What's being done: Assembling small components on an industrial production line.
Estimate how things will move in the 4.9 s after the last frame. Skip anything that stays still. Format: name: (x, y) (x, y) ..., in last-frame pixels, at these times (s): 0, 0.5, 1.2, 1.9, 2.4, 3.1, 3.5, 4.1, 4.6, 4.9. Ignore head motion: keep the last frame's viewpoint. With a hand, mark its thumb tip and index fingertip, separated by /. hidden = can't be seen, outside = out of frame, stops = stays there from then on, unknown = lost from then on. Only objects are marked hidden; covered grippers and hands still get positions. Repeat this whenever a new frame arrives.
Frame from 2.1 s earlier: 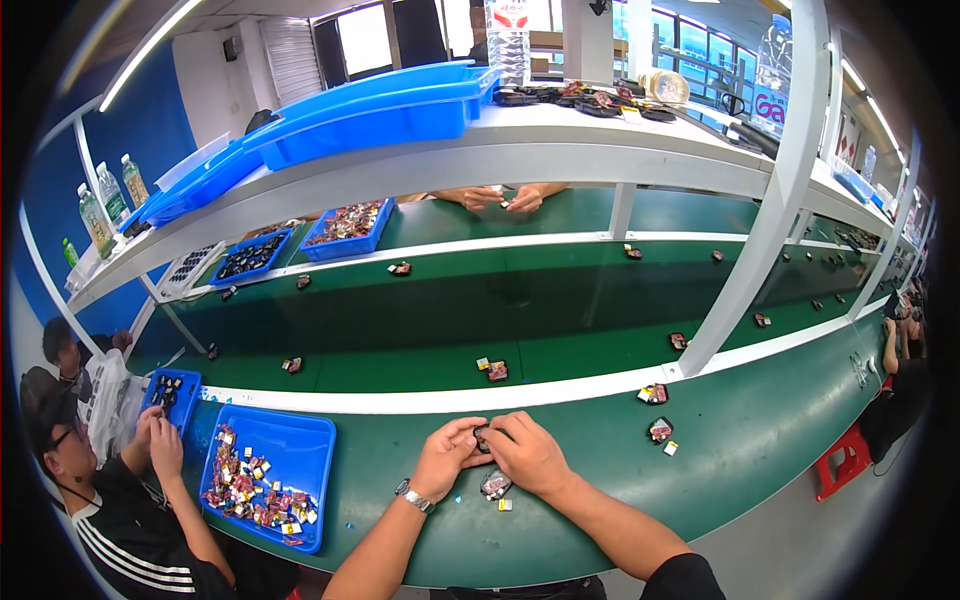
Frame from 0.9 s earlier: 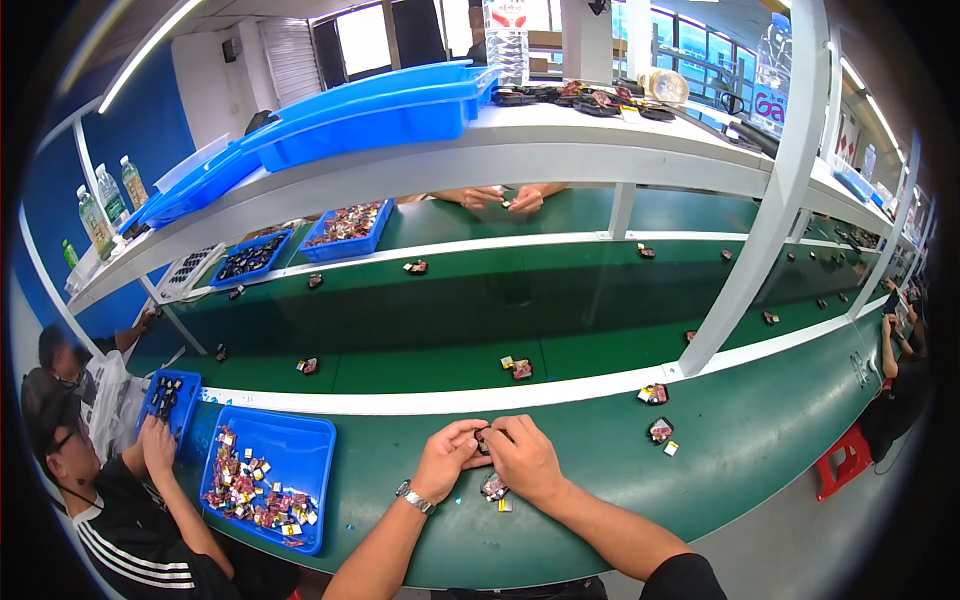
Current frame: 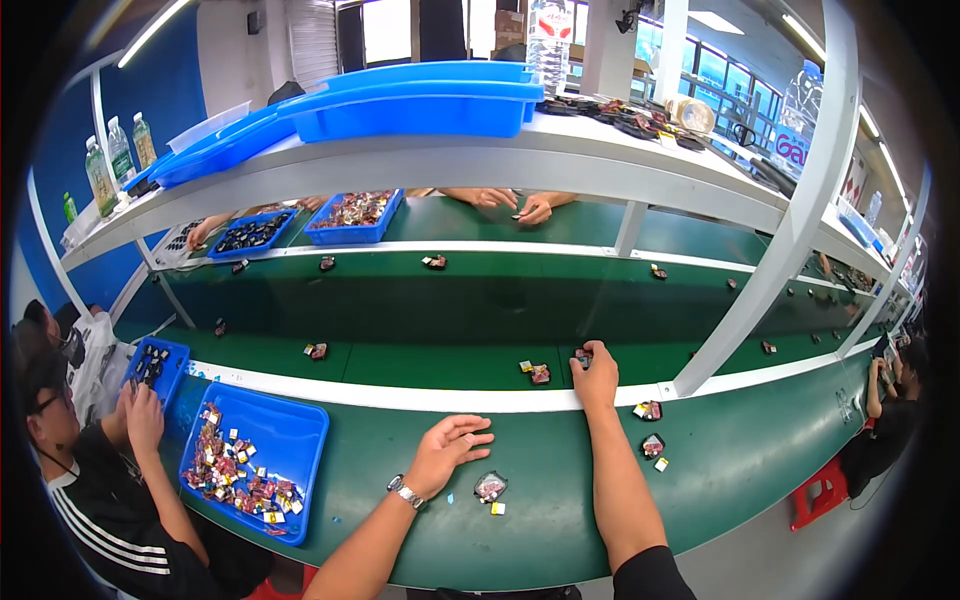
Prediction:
small black casing with red circuit board: (582, 357) (679, 356) stops
small black casing with red circuit board: (538, 374) (549, 378) (486, 460) (492, 445) (497, 446) (500, 443) (496, 443) (490, 438) (484, 442) (484, 443)
left hand: (471, 435)/(478, 420) (474, 437)/(482, 426) (473, 441)/(489, 427) (479, 455)/(491, 433) (478, 452)/(489, 433) (474, 448)/(485, 433) stops
right hand: (571, 360)/(585, 348) (544, 378)/(566, 360) (502, 462)/(492, 439) (493, 454)/(493, 446) (493, 457)/(490, 447) (487, 458)/(481, 447) (482, 458)/(477, 446) (486, 453)/(479, 439) stops

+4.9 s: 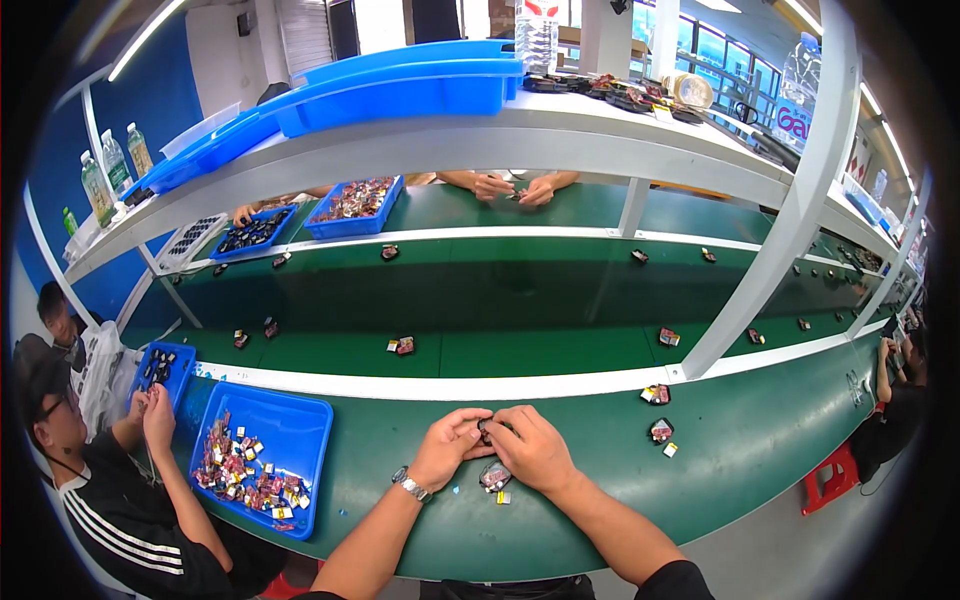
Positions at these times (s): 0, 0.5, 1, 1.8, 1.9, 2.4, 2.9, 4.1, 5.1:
small black casing with red circuit board: (486, 432) (483, 433) (501, 429) (517, 360) (525, 347) (671, 337) stops
small black casing with red circuit board: (403, 345) (403, 345) (403, 345) (403, 345) (403, 345) (398, 352) (405, 466) (473, 433) (515, 435)
left hand: (478, 430)/(489, 415) (479, 430)/(488, 415) (477, 431)/(486, 415) (457, 412)/(457, 394) (452, 410)/(455, 397) (453, 408)/(455, 405) (462, 404)/(482, 408) (483, 436)/(492, 416) (479, 434)/(489, 420)
right hand: (496, 437)/(491, 427) (494, 434)/(491, 425) (494, 433)/(490, 428) (520, 361)/(532, 337) (532, 350)/(548, 325) (445, 359)/(466, 332) (500, 443)/(499, 390) (500, 440)/(496, 432) (492, 443)/(491, 433)

